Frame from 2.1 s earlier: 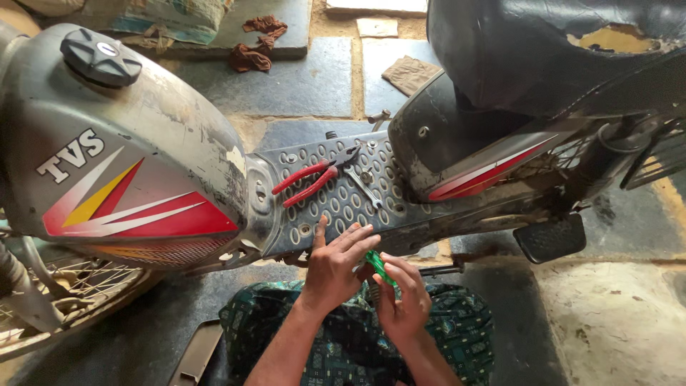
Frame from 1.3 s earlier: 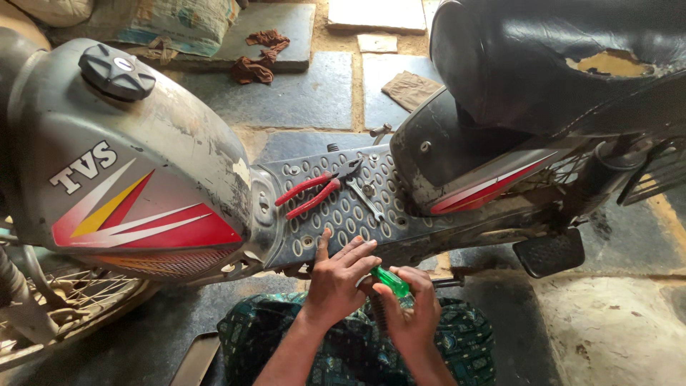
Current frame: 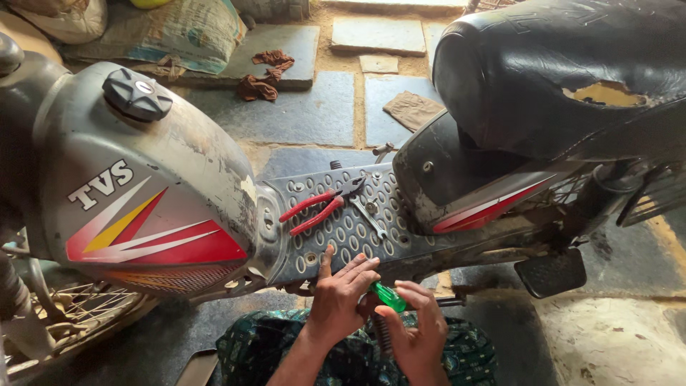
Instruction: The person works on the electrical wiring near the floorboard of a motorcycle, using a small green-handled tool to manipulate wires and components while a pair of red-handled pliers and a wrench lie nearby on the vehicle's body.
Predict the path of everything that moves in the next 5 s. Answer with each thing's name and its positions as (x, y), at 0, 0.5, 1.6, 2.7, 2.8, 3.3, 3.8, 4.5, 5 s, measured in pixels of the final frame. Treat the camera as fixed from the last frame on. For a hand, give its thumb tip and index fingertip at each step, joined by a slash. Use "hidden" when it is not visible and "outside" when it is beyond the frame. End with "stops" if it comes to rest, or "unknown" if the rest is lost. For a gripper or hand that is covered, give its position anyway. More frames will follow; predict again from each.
right hand: (379, 307)/(401, 287) (373, 313)/(393, 295) (374, 318)/(394, 290) (385, 315)/(390, 295) (381, 316)/(391, 300) (382, 318)/(393, 296) (381, 315)/(398, 302) (384, 316)/(387, 294) (377, 314)/(398, 306)

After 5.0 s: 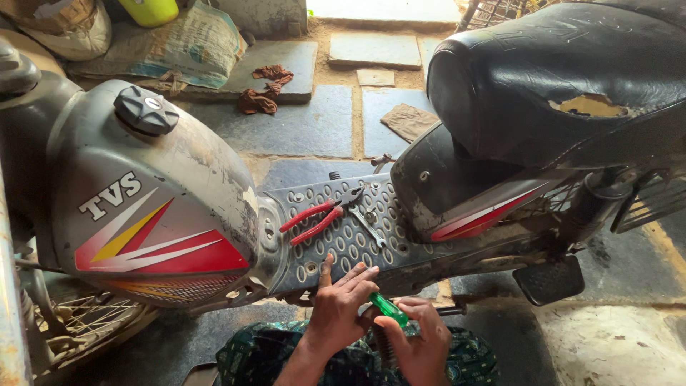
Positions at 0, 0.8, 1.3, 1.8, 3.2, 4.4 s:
right hand: (378, 318)/(399, 310) (390, 314)/(400, 294) (374, 321)/(402, 316) (387, 328)/(385, 305) (380, 315)/(396, 305) (382, 322)/(387, 310)

